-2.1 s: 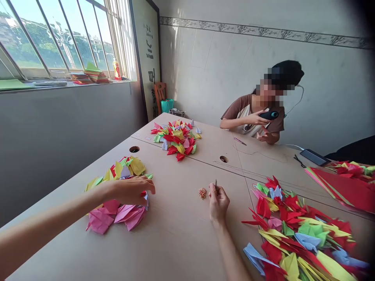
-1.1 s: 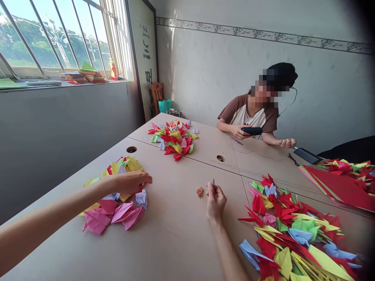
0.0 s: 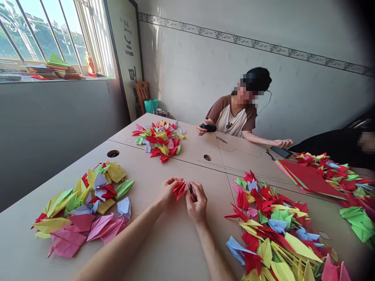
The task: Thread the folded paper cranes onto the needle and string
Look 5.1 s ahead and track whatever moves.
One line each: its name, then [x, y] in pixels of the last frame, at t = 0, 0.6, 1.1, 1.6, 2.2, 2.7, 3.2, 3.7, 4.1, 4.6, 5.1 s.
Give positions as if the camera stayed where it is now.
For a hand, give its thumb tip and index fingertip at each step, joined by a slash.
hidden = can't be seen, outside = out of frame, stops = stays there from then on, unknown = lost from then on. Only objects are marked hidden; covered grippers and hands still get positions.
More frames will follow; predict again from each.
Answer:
red folded paper crane: [180, 189] [188, 182] [189, 182] [188, 181] [189, 184] [189, 181] [188, 183] [186, 184] [187, 183] [189, 188] [188, 182]
left hand: [183, 181]/[182, 180] [182, 179]/[188, 185] [186, 184]/[189, 182] [185, 183]/[189, 186] [185, 185]/[189, 184] [185, 185]/[189, 182] [185, 184]/[188, 184] [184, 184]/[187, 187] [185, 185]/[188, 185] [185, 185]/[188, 185] [184, 184]/[187, 182]
right hand: [189, 190]/[187, 182] [191, 187]/[191, 186] [192, 187]/[191, 187] [192, 186]/[191, 186] [195, 186]/[195, 182] [194, 187]/[194, 182] [191, 188]/[192, 183] [190, 188]/[188, 184] [192, 187]/[191, 183] stops

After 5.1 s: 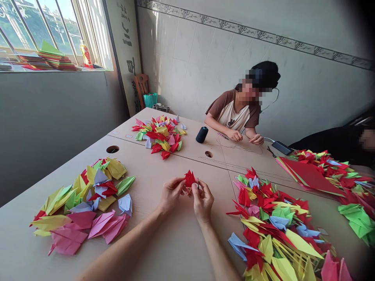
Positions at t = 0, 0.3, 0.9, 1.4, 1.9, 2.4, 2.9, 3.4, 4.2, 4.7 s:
red folded paper crane: [190, 180] [189, 181] [190, 181] [189, 183] [188, 185] [188, 186] [187, 186] [186, 185] [188, 181] [181, 174]
left hand: [187, 181]/[189, 180] [187, 182]/[190, 181] [188, 183]/[193, 181] [187, 181]/[191, 182] [187, 182]/[190, 185] [188, 182]/[189, 186] [188, 183]/[188, 186] [187, 181]/[186, 187] [190, 182]/[190, 188] [183, 176]/[183, 181]
right hand: [195, 186]/[195, 179] [193, 186]/[192, 182] [194, 185]/[193, 182] [192, 186]/[191, 181] [191, 186]/[189, 183] [193, 186]/[190, 184] [193, 185]/[190, 186] [191, 185]/[189, 184] [193, 184]/[191, 187] [190, 186]/[190, 182]

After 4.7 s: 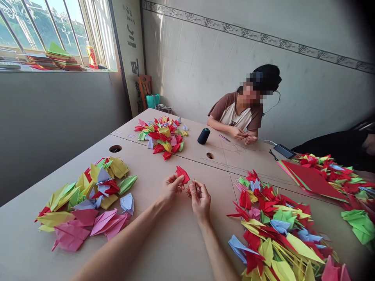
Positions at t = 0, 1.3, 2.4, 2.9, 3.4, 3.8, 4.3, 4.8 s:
left hand: [184, 177]/[184, 182] [183, 175]/[183, 178] [184, 175]/[184, 178] [187, 178]/[191, 183] [184, 181]/[191, 177] [181, 177]/[188, 174] [182, 177]/[184, 177] [181, 175]/[183, 178]
right hand: [192, 187]/[191, 183] [188, 188]/[186, 190] [191, 187]/[190, 186] [191, 188]/[190, 187] [190, 189]/[188, 183] [187, 189]/[186, 183] [188, 188]/[187, 184] [188, 189]/[185, 188]

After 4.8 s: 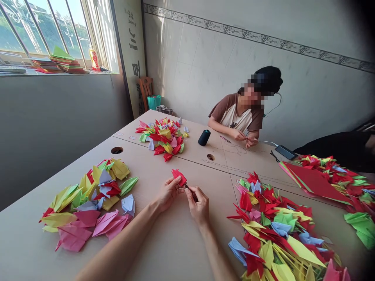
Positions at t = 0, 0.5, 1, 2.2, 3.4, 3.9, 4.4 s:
red folded paper crane: [179, 178] [181, 178] [185, 182] [187, 184] [185, 186] stops
left hand: [181, 177]/[183, 180] [181, 178]/[184, 181] [188, 184]/[189, 187] [187, 185]/[192, 185] [185, 186]/[191, 186] [187, 187]/[190, 192] [186, 186]/[188, 192]
right hand: [188, 191]/[185, 189] [189, 190]/[185, 190] [193, 189]/[194, 184] [191, 190]/[188, 183] stops

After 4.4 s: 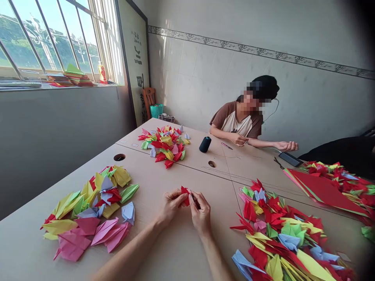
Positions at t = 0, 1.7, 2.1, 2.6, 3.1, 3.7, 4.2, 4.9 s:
light green folded paper crane: [129, 193] [129, 193] [129, 193] [138, 187] [186, 185] [202, 190] [203, 189] [190, 189]
small dark thread snips: [195, 201] [203, 198] [204, 200] [203, 200] [207, 201] [211, 199] [212, 199] [199, 199]
left hand: [187, 194]/[189, 199] [157, 160]/[154, 157] [131, 199]/[132, 190] [132, 192]/[138, 183] [187, 185]/[188, 178] [186, 191]/[187, 178] [185, 201]/[179, 180] [188, 190]/[189, 193]
right hand: [191, 198]/[188, 192] [199, 194]/[197, 191] [201, 195]/[198, 192] [200, 196]/[197, 192] [202, 195]/[200, 193] [208, 193]/[207, 188] [210, 193]/[208, 188] [194, 196]/[194, 192]

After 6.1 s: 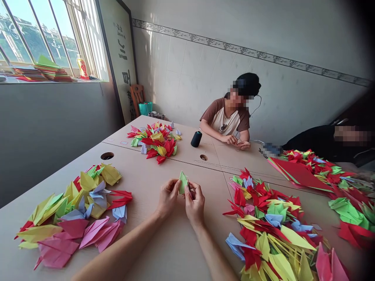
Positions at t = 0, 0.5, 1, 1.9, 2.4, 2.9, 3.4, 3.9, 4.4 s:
light green folded paper crane: [183, 183] [185, 184] [184, 185] [182, 185] [179, 180] [178, 179] [174, 176] stops
left hand: [181, 181]/[183, 185] [183, 183]/[185, 185] [183, 183]/[185, 185] [183, 184]/[181, 191] [180, 180]/[179, 186] [181, 182]/[181, 185] [177, 178]/[177, 180] stops
right hand: [186, 188]/[187, 183] [188, 187]/[188, 183] [189, 187]/[187, 183] [187, 186]/[186, 192] [183, 187]/[183, 184] [186, 187]/[187, 184] [182, 191]/[180, 189] stops

